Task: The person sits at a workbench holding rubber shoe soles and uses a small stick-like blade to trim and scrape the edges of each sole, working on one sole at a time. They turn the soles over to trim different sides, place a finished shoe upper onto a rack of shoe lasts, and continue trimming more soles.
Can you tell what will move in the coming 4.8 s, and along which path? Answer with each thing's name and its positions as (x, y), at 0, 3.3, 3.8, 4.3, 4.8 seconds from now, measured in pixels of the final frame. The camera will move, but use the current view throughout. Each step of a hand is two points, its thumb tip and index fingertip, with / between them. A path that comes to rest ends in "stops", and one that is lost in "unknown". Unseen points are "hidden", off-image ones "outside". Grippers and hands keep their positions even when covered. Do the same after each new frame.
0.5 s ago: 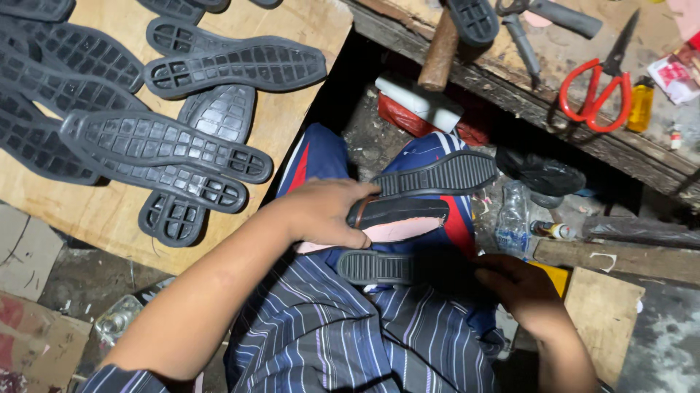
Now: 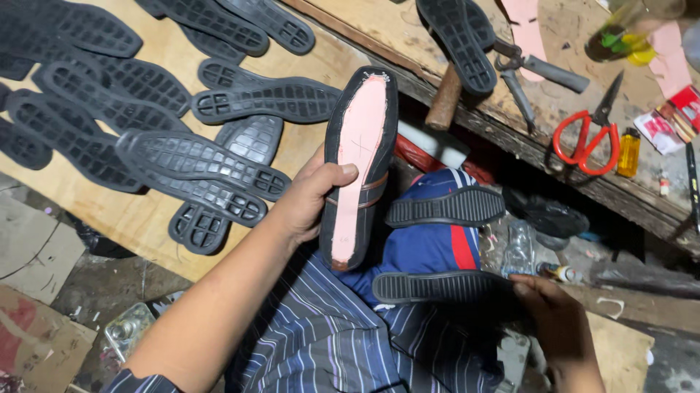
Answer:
black shoe upper on last with pink insole: hidden hidden (346, 188) (289, 191) (292, 188)
black ribbed rubber sole: (443, 287) hidden (410, 279) (410, 279) (450, 278)
thin yellow stick tool: hidden hidden hidden (503, 248) (448, 244)
left hand: (350, 174)/(365, 141) (429, 134)/(418, 137) (309, 163)/(332, 130) (285, 193)/(288, 158) (267, 158)/(276, 119)

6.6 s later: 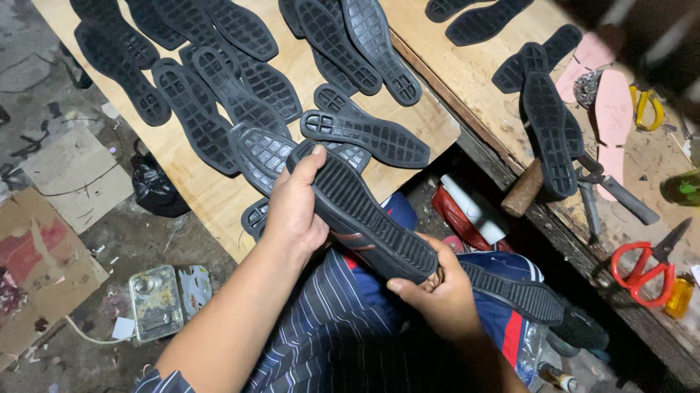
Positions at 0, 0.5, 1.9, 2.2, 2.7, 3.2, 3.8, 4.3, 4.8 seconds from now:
black shoe upper on last with pink insole: (359, 238) (364, 211) (411, 219) (423, 218) (409, 241) (445, 243) (447, 275) (443, 268) (386, 201)
black ribbed rubber sole: (361, 211) (385, 200) (384, 205) (401, 204) (443, 247) (456, 287) (494, 293) (485, 285) (405, 182)
thin yellow stick tool: hidden hidden hidden hidden (500, 283) (538, 338) (520, 303) (517, 293) hidden
left hand: (317, 149)/(322, 147) (408, 211)/(374, 170) (406, 243)/(412, 205) (429, 257)/(422, 205) (440, 299)/(432, 217) (431, 350)/(439, 244) (434, 354)/(414, 238) (435, 348)/(420, 237) (432, 219)/(402, 185)
right hand: (395, 285)/(412, 233) (416, 283)/(440, 238) (411, 314)/(428, 257) (420, 301)/(415, 257) (474, 270)/(474, 235) (475, 300)/(511, 269) (441, 300)/(574, 243) (433, 296)/(556, 232) (414, 300)/(455, 243)

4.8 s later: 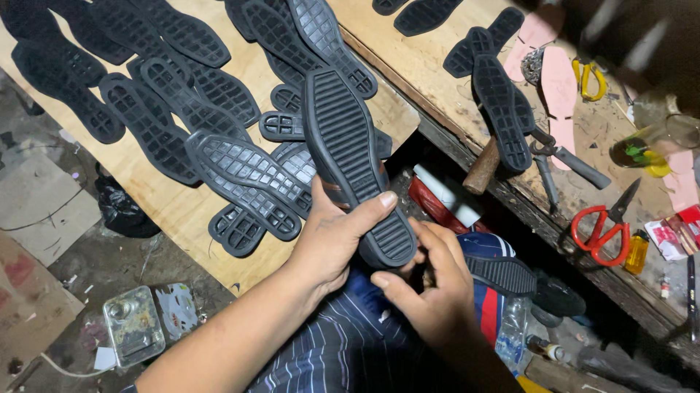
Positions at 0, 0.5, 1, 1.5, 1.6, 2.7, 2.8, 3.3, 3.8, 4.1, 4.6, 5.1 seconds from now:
black shoe upper on last with pink insole: (341, 188) (342, 192) (358, 200) (384, 197) (387, 201) (387, 200) (386, 198) (366, 196) (354, 196) (344, 187) (330, 181) (333, 178)
black ribbed rubber sole: (354, 166) (359, 171) (355, 181) (352, 186) (356, 192) (364, 188) (365, 186) (368, 175) (365, 177) (364, 171) (351, 166) (354, 162)
thin yellow stick tool: hidden hidden hidden (469, 297) (441, 284) (425, 275) (435, 273) (440, 270) (435, 271) (425, 273) (406, 273) (385, 258)
left hand: (386, 199)/(358, 171) (383, 199)/(362, 168) (372, 203)/(367, 183) (371, 239)/(379, 189) (376, 248)/(378, 194) (380, 244)/(373, 184) (382, 233)/(379, 183) (386, 209)/(380, 181) (386, 207)/(376, 178) (384, 203)/(368, 169) (378, 197)/(341, 169) (383, 201)/(342, 169)
right hand: (379, 282)/(412, 221) (390, 269)/(413, 219) (382, 282)/(411, 237) (468, 291)/(452, 267) (437, 297)/(440, 273) (415, 276)/(411, 261) (422, 267)/(418, 259) (424, 266)/(422, 264) (422, 268)/(418, 264) (412, 271)/(408, 265) (395, 275)/(394, 263) (374, 262)/(369, 239)

